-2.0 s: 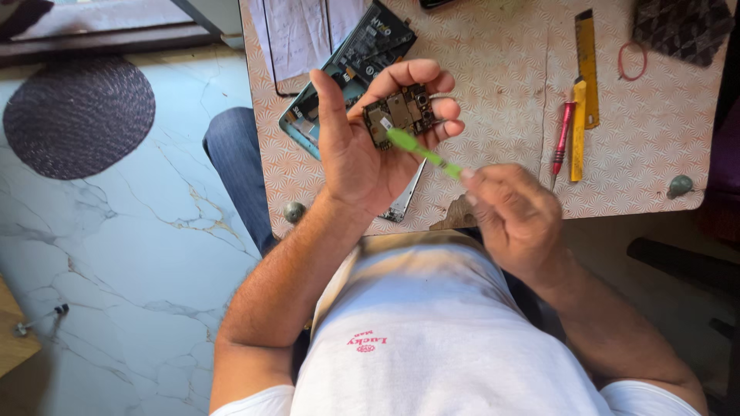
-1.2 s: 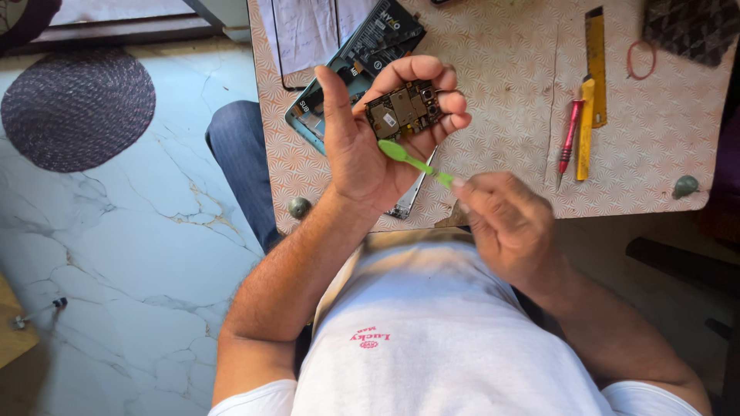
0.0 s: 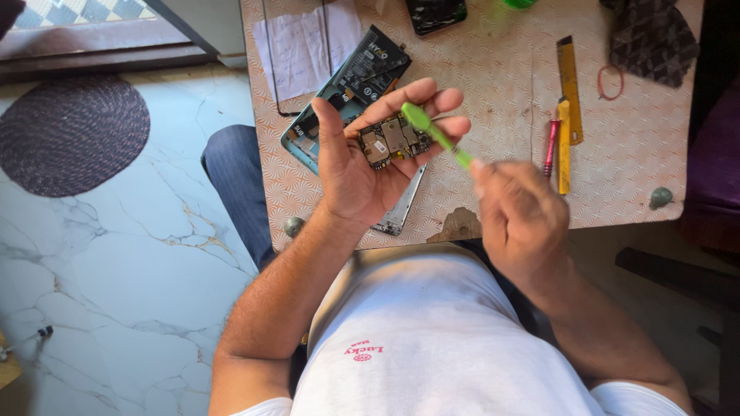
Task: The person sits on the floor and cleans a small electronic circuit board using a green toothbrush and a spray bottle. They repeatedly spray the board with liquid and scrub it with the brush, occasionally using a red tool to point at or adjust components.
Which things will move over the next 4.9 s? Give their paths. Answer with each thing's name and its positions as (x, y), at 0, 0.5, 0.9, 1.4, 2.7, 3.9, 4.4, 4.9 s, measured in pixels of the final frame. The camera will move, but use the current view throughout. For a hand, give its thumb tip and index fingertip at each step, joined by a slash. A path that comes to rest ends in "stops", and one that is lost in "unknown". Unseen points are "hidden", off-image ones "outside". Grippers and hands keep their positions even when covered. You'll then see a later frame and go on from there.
small phone circuit board: (393, 139) (420, 177) (421, 179) (420, 184) (431, 187) (444, 194) (442, 194) (439, 190)
green toothbrush: (451, 146) (580, 136) (435, 161) (462, 155) (512, 199) (566, 204) (553, 205) (562, 176)
left hand: (307, 104)/(426, 91) (335, 132)/(457, 132) (348, 132)/(451, 134) (363, 138)/(455, 140) (417, 205)/(435, 177) (413, 198)/(441, 182) (410, 197)/(439, 183) (399, 174)/(454, 151)
right hand: (485, 181)/(477, 163) (494, 193)/(524, 160) (428, 197)/(441, 145) (438, 206)/(459, 131) (463, 217)/(517, 129) (479, 223)/(563, 141) (473, 227)/(556, 135) (476, 222)/(558, 118)

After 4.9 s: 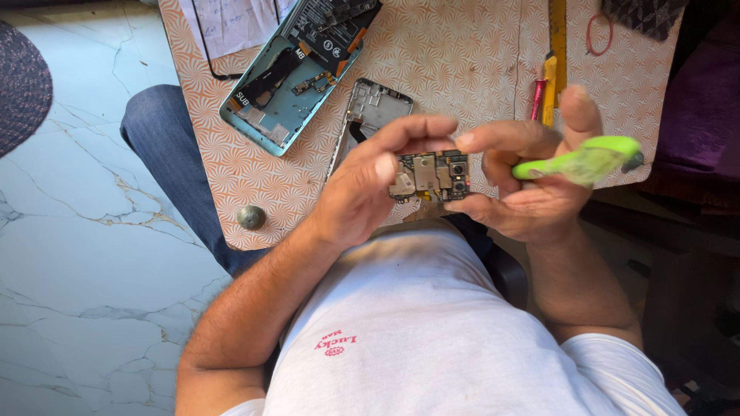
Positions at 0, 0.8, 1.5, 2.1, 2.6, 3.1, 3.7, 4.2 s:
small phone circuit board: (428, 176) (380, 137) (367, 133) (379, 130) (385, 141) (383, 133) (376, 132) (375, 136)
green toothbrush: (572, 163) (443, 140) (416, 141) (446, 129) (452, 135) (468, 113) (444, 129) (476, 137)
left hand: (385, 163)/(443, 124) (314, 104)/(410, 83) (278, 103)/(408, 64) (275, 83)/(425, 70) (303, 78)/(441, 76) (296, 71)/(434, 83) (285, 58)/(437, 83) (280, 72)/(428, 87)
right hand: (465, 206)/(580, 95) (467, 171)/(474, 149) (450, 183)/(449, 157) (478, 164)/(480, 142) (495, 160)/(494, 148) (508, 134)/(506, 118) (495, 151)/(490, 138) (517, 159)/(514, 148)

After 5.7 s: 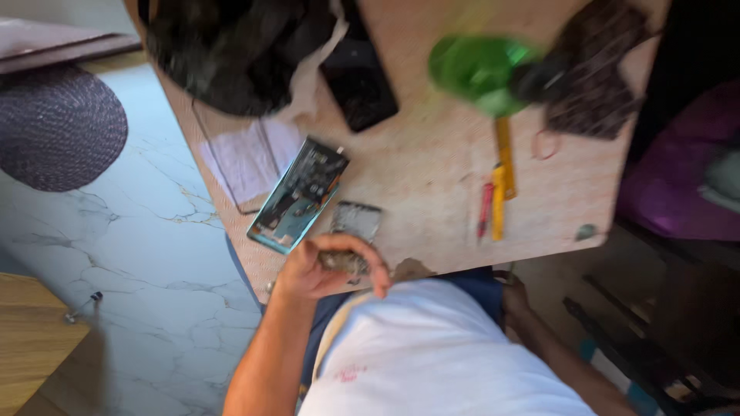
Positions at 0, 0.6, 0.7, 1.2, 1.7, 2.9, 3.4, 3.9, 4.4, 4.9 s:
small phone circuit board: (343, 261) (377, 317) (385, 322) (364, 291) (327, 277) (324, 316) (246, 275) (236, 266) (317, 228) (335, 217)
green toothbrush: hidden (534, 273) (535, 280) (530, 257) (527, 240) (452, 323) (447, 206) (457, 171) (417, 221) (493, 202)
dark brown plastic armchair: (499, 280) (503, 302) (505, 311) (500, 305) (498, 282) (283, 321) stops
left hand: (295, 241)/(379, 264) (329, 289)/(413, 303) (343, 289)/(422, 309) (310, 271)/(403, 285) (264, 275)/(351, 255) (268, 325)/(343, 294) (188, 271)/(273, 244) (159, 252)/(265, 238) (230, 213)/(358, 190) (267, 214)/(373, 173)
right hand: (487, 271)/(485, 266) (496, 273)/(518, 279) (497, 276)/(519, 285) (498, 273)/(503, 267) (513, 233)/(509, 245) (448, 326)/(451, 317) (450, 214)/(455, 202) (452, 183)/(456, 163) (428, 232)/(436, 223) (479, 224)/(471, 209)

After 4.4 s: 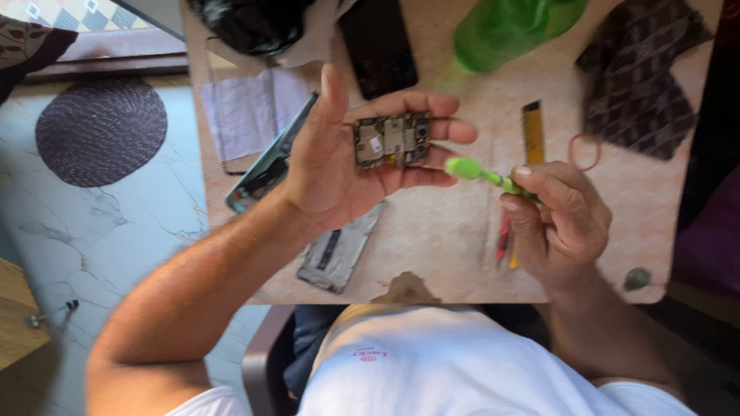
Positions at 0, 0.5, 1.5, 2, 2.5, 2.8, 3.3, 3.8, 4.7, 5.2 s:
small phone circuit board: (392, 140) (405, 152) (346, 149) (346, 147) (352, 154) (352, 154) (352, 161) (351, 152) (342, 150) (341, 151)
green toothbrush: (495, 178) (584, 161) (369, 173) (380, 165) (384, 156) (374, 174) (384, 161) (377, 199) (402, 186) (405, 182)
left hand: (316, 63)/(446, 108) (344, 99)/(450, 121) (268, 114)/(387, 111) (276, 112)/(387, 108) (277, 110)/(393, 116) (267, 108)/(399, 117) (276, 117)/(401, 122) (270, 110)/(384, 117) (253, 111)/(381, 106) (252, 113)/(377, 111)
right hand: (506, 196)/(523, 172) (564, 194)/(554, 174) (399, 207)/(386, 175) (412, 196)/(395, 164) (422, 190)/(402, 160) (408, 207)/(392, 177) (414, 194)/(400, 169) (409, 221)/(388, 201) (426, 216)/(417, 194) (427, 213)/(419, 187)

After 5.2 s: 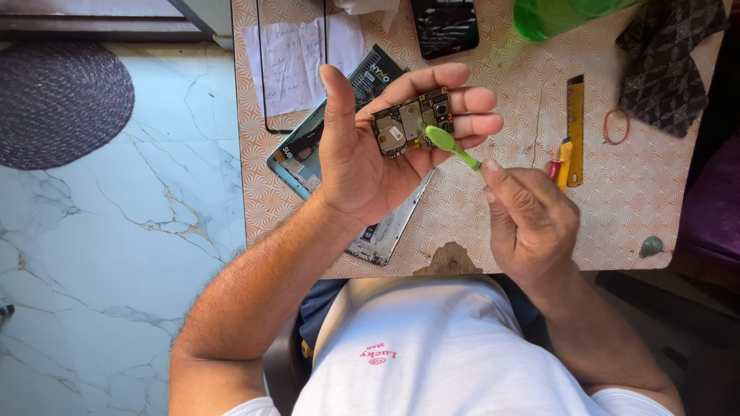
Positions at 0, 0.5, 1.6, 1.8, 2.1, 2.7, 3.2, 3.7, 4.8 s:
small phone circuit board: (412, 122) (412, 124) (423, 133) (425, 133) (422, 134) (419, 131) (419, 131) (418, 130) (404, 120)
green toothbrush: (466, 157) (486, 156) (468, 138) (469, 139) (447, 140) (437, 141) (469, 127) (451, 138) (463, 146)
left hand: (313, 74)/(455, 80) (319, 73)/(453, 83) (359, 86)/(471, 90) (363, 89)/(473, 90) (364, 92)/(469, 88) (355, 90)/(461, 88) (346, 89)/(462, 89) (344, 84)/(463, 85) (327, 72)/(445, 78)
right hand: (483, 189)/(486, 163) (502, 189)/(506, 165) (487, 178)/(491, 149) (489, 177)/(490, 149) (472, 178)/(473, 149) (468, 179)/(464, 146) (490, 164)/(495, 133) (477, 181)/(477, 152) (489, 178)/(486, 152)

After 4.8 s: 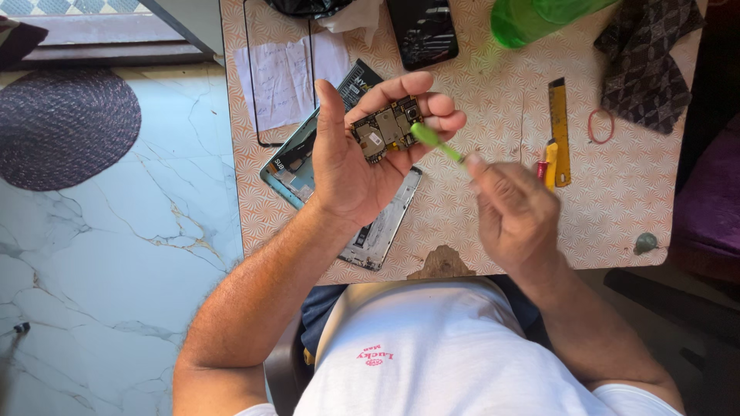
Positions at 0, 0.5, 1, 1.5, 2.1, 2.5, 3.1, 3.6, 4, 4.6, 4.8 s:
green toothbrush: (447, 150) (419, 141) (400, 159) (411, 165) (395, 150) (411, 159) (406, 174) (412, 148) (449, 128) (446, 153) (441, 133)
left hand: (312, 87)/(423, 87) (325, 94)/(432, 90) (322, 92)/(433, 91) (306, 87)/(420, 88) (314, 97)/(424, 95) (314, 93)/(425, 93) (313, 96)/(422, 92) (312, 95)/(427, 84) (326, 90)/(434, 90) (310, 83)/(421, 85) (323, 83)/(430, 87)
right hand: (475, 180)/(468, 155) (450, 180)/(442, 149) (431, 190)/(422, 162) (444, 196)/(434, 167) (426, 185)/(419, 156) (440, 192)/(432, 164) (432, 207)/(424, 177) (439, 181)/(433, 154) (471, 161)/(469, 137) (472, 185)/(468, 158) (465, 169)/(463, 139)

